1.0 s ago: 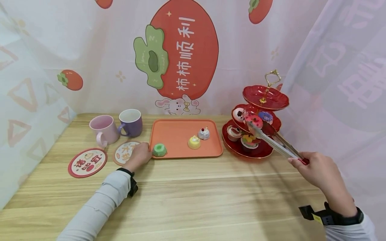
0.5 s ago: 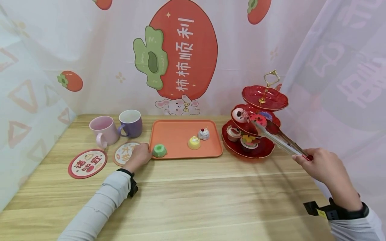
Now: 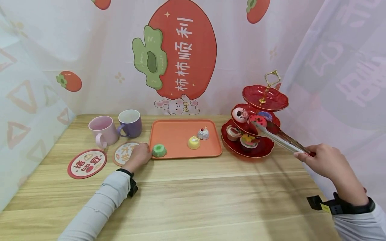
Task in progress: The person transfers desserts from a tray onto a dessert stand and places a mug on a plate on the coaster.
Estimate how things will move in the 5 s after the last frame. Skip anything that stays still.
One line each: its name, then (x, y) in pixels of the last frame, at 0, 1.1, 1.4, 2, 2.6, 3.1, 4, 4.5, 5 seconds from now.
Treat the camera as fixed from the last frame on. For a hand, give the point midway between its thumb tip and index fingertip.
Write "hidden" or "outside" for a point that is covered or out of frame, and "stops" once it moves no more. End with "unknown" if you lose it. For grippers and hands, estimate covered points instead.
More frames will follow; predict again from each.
metal tongs with red handles: (288, 141) (289, 140) (289, 140) (284, 141) (274, 139) (256, 142) (233, 148) (224, 153) (218, 154)
right hand: (296, 156) (298, 158) (299, 157) (296, 158) (283, 156) (265, 156) (245, 164) (235, 168) (227, 168)

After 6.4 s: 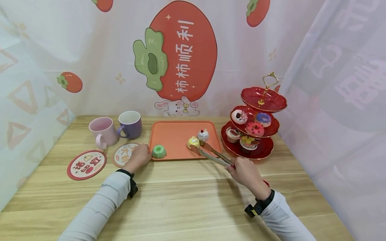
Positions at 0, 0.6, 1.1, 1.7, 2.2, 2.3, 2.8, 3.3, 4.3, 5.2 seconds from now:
metal tongs with red handles: (217, 156) (220, 152) (229, 144) (245, 133) (257, 124) (260, 122) (273, 114) (279, 111) stops
small yellow cake: (193, 143) (196, 138) (204, 127) (218, 113) (229, 102) (232, 100) (245, 89) (253, 90) (252, 93) (252, 95)
right hand: (227, 170) (231, 167) (241, 159) (258, 150) (271, 142) (274, 140) (287, 131) (291, 128) (288, 127) (287, 125)

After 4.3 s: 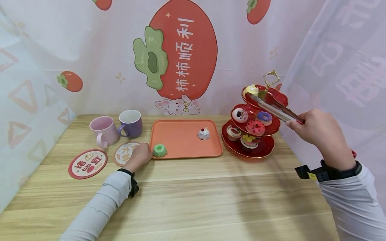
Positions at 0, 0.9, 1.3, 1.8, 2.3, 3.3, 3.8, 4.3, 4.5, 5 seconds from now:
metal tongs with red handles: (279, 109) (278, 109) (276, 109) (275, 106) (261, 112) (239, 123) (222, 135) (206, 147) (202, 149) (193, 156)
right hand: (289, 126) (288, 124) (288, 125) (287, 124) (272, 130) (251, 142) (233, 151) (217, 161) (213, 163) (205, 169)

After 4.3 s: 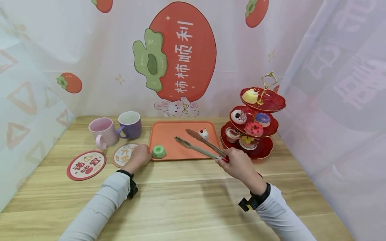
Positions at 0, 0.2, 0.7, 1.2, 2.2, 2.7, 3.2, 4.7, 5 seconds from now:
metal tongs with red handles: (206, 148) (201, 150) (192, 157) (183, 158) (181, 158) (182, 158) (187, 157) (221, 150) (226, 147)
small green cake: (159, 152) (159, 152) (159, 152) (159, 152) (159, 151) (159, 151) (164, 148) (195, 135) (201, 132)
right hand: (217, 162) (213, 164) (205, 170) (197, 171) (194, 170) (195, 171) (200, 170) (231, 166) (239, 162)

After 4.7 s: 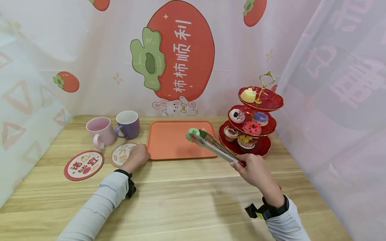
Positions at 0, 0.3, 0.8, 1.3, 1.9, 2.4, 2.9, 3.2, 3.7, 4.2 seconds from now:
metal tongs with red handles: (219, 149) (224, 146) (239, 141) (250, 134) (269, 128) (277, 124) (293, 121) (299, 120) (301, 116) (299, 113)
small green cake: (193, 135) (200, 132) (212, 122) (221, 114) (240, 105) (246, 100) (264, 95) (271, 96) (274, 94) (271, 94)
right hand: (230, 165) (237, 161) (254, 155) (266, 151) (286, 147) (293, 144) (309, 141) (315, 139) (315, 135) (311, 130)

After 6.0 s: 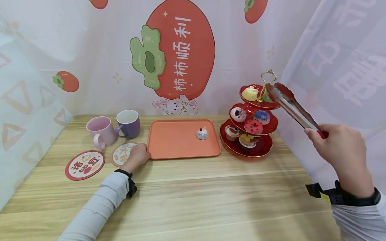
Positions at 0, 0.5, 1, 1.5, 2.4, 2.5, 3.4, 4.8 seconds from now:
metal tongs with red handles: (296, 112) (267, 120) (249, 132) (235, 143) (224, 147) (223, 147) (219, 145) (231, 150)
right hand: (311, 132) (282, 139) (262, 148) (248, 156) (236, 162) (234, 162) (230, 159) (243, 166)

